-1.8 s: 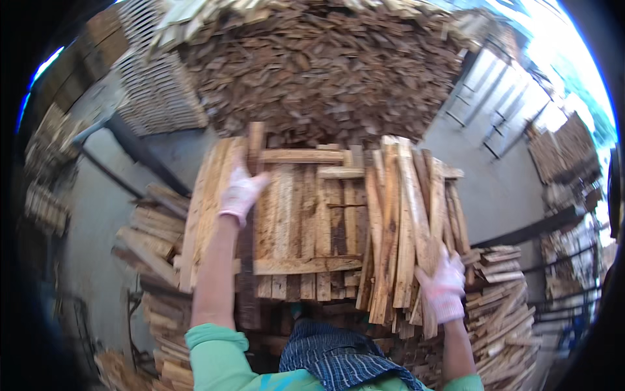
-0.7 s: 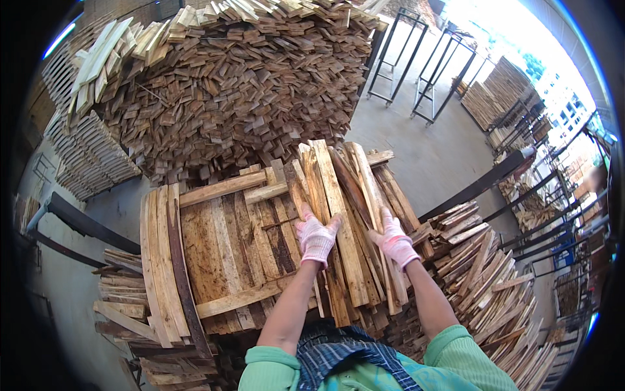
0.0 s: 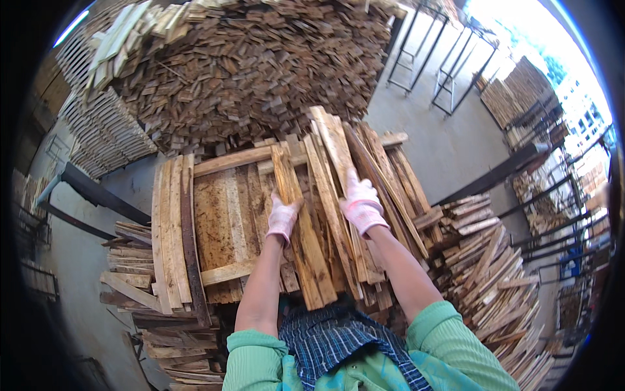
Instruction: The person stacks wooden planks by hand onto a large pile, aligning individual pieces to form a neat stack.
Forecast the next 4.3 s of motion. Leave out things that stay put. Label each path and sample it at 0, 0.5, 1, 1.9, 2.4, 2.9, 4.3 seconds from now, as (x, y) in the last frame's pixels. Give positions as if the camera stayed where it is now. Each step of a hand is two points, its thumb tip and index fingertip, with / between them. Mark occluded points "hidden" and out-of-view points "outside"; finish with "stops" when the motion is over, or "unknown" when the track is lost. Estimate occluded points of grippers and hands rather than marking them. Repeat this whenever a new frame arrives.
golden wooden planks: (298, 225) (220, 227) (212, 214) (210, 228) stops
light wooden planks: (344, 191) (275, 191) (265, 207) (309, 193) (330, 197) (278, 201) (331, 211)
reddish-brown plank: hidden hidden hidden (363, 186) (363, 186) (363, 186) (378, 191)
left hand: (304, 199)/(278, 190) (226, 219)/(203, 195) (227, 211)/(209, 187) (152, 281)/(165, 281) (151, 280)/(156, 278) (160, 220)/(147, 220) (295, 207)/(287, 192)
right hand: (344, 202)/(354, 169) (274, 209)/(288, 171) (261, 218)/(275, 189) (309, 219)/(314, 184) (336, 207)/(334, 183) (274, 208)/(283, 166) (375, 198)/(397, 181)

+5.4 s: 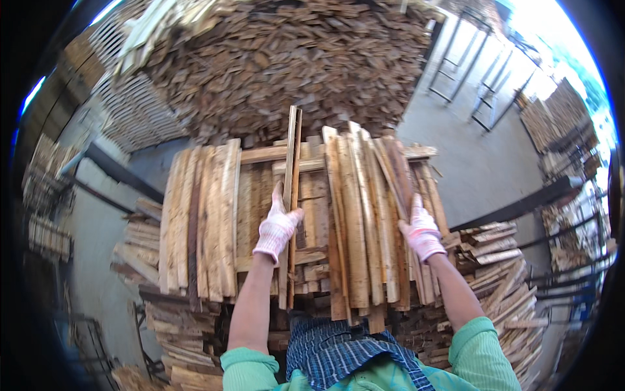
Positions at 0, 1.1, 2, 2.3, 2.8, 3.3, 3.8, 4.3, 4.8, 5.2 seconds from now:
gray-brown wooden slats: (290, 207) (239, 219) stops
reddish-brown plank: (407, 207) (251, 221) stops
orange-tan plank: hidden hidden (329, 221) (299, 217) (301, 220) (279, 217) (265, 218) stops
tan wooden plank: hidden hidden (382, 216) (400, 207) (401, 200) (352, 211) (304, 213) (281, 212) stops
long pale plank: hidden hidden hidden hidden (324, 218) (324, 218) (324, 218) (324, 218) (325, 217) (250, 213)
yellowish plank: hidden hidden hidden (312, 192) (312, 192) (312, 192) (312, 192) (312, 192) (312, 192) (361, 196)
left hand: (303, 214)/(278, 185) (169, 245)/(167, 244) (345, 210)/(324, 206) (312, 206)/(280, 185) (312, 216)/(291, 187) (282, 201)/(271, 186) (208, 214)/(196, 200) (167, 232)/(157, 224) (338, 225)/(319, 202) (260, 227)/(244, 193)
right hand: (402, 223)/(420, 194) (238, 223)/(257, 201) (372, 207)/(392, 198) (390, 198)/(402, 192) (384, 196)/(394, 176) (346, 201)/(359, 174) (302, 201)/(314, 188) (286, 201)/(302, 191) (375, 191)/(379, 190) (363, 190)/(364, 172)

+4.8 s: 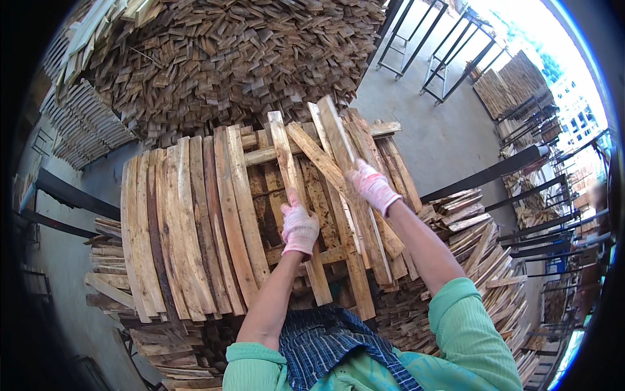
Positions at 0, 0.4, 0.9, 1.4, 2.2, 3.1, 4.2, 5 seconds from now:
long pale plank: (298, 207) (221, 216) (176, 246) stops
yellowish plank: (342, 186) (341, 184) (320, 187) (266, 204) stops
brown wooden plank: hidden hidden hidden (378, 194) (400, 199) (418, 185) (313, 200) (296, 210)
pale flat planks: hidden hidden hidden hidden (349, 193) (338, 195) (272, 207) (279, 210)
bunch of brown slats: hidden hidden hidden hidden (385, 197) (385, 197) (385, 197) (380, 209)
left hand: (312, 213)/(289, 191) (234, 230)/(211, 194) (135, 246)/(127, 239) (133, 253)/(123, 249) (322, 216)/(309, 206) (346, 187)/(320, 160) (287, 222)/(274, 196) (335, 192)/(328, 174)
right hand: (348, 175)/(352, 174) (336, 175)/(334, 156) (307, 182)/(317, 156) (258, 194)/(259, 174) (387, 185)/(402, 173) (406, 166)/(408, 154) (297, 196)/(317, 163) (366, 207)/(368, 182)

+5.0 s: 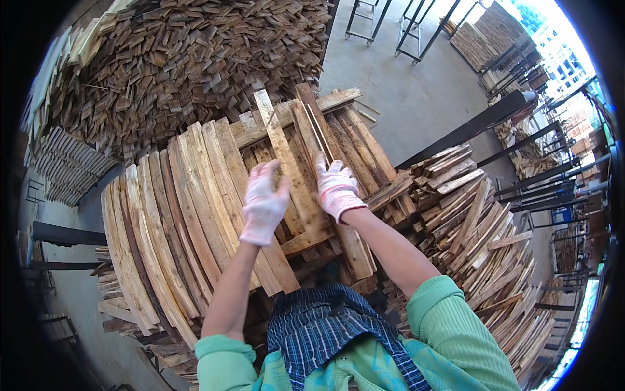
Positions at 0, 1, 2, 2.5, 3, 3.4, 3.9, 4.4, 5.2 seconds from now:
long pale plank: (154, 259) (154, 259) (154, 259) (154, 259) (157, 262) (152, 237) (174, 213) (135, 179) (129, 194)
cream and orange slats: (288, 166) (318, 157) (137, 279) (134, 282) (129, 271) (117, 340) (219, 331) (225, 314) (200, 328)
bunch of brown slats: (334, 186) (369, 158) (257, 186) (238, 164) (203, 216) (203, 216) (203, 216) (213, 214) (227, 211)
left hand: (281, 178)/(271, 161) (337, 157)/(308, 138) (151, 286)/(130, 273) (139, 282)/(121, 273) (136, 271)/(121, 270) (108, 336)/(118, 327) (214, 334)/(217, 329) (227, 313)/(225, 307) (197, 326)/(195, 317)
right hand: (326, 185)/(323, 157) (357, 148)/(368, 111) (255, 179)/(259, 147) (245, 168)/(237, 135) (149, 243)/(143, 216) (143, 226)/(126, 202) (183, 209)/(164, 200) (144, 172)/(128, 174) (233, 173)/(217, 149)

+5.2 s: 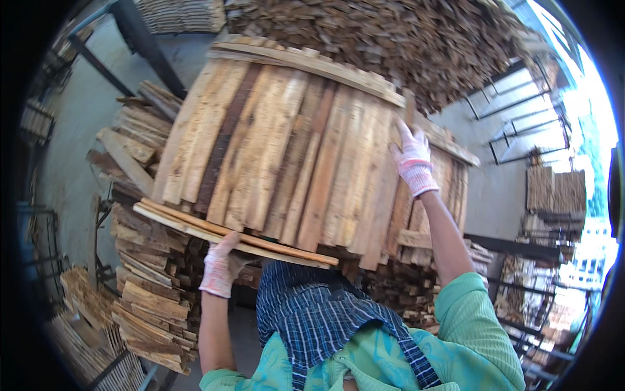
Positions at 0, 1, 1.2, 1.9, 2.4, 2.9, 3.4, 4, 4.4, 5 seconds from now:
cream and orange slats: (232, 238) (252, 271) (234, 240) (236, 176) (249, 192) hidden hidden hidden hidden hidden
bunch of brown slats: (402, 176) (409, 186) (403, 180) (402, 168) (402, 168) (428, 198) hidden hidden hidden hidden
bunch of long pale planks: hidden hidden hidden hidden hidden hidden (438, 371) (438, 371) (443, 365) (449, 361)
dark plank with orange tip: hidden hidden hidden hidden hidden hidden (420, 386) (443, 376) (441, 379) (440, 366)
left hand: (235, 235)/(233, 222) (265, 268)/(253, 258) (244, 238)/(241, 230) (276, 232)/(260, 210) (215, 198)/(224, 183) (382, 209)/(404, 180) (441, 341)/(450, 340) (442, 352)/(442, 345) (420, 371)/(431, 353) (431, 361)/(426, 355)
right hand: (392, 146)/(398, 119) (382, 198)/(394, 176) (381, 201)/(392, 179) (322, 222)/(310, 192) (304, 210)/(286, 198) (378, 242)/(395, 222) (402, 369)/(399, 382) (427, 370)/(435, 376) (427, 376)/(433, 383) (429, 362)/(422, 368)

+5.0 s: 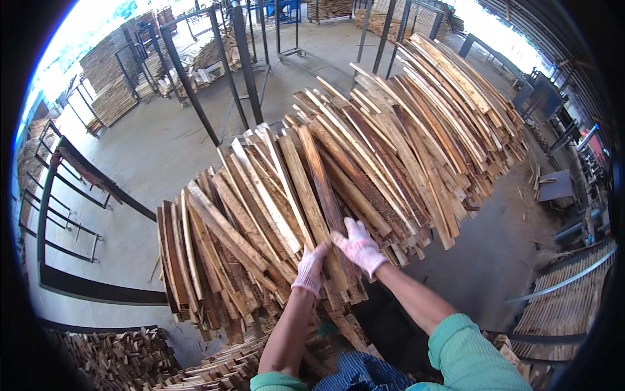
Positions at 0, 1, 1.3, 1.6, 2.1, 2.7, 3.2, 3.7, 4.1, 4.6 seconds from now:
bunch of long pale planks: (308, 210) (117, 335) hidden hidden hidden hidden hidden hidden hidden hidden
dark plank with orange tip: (327, 200) (179, 347) hidden hidden outside outside outside hidden hidden hidden
left hand: (329, 241)/(325, 241) outside/(167, 379) unknown
right hand: (333, 236)/(347, 220) (244, 368)/(220, 325) unknown

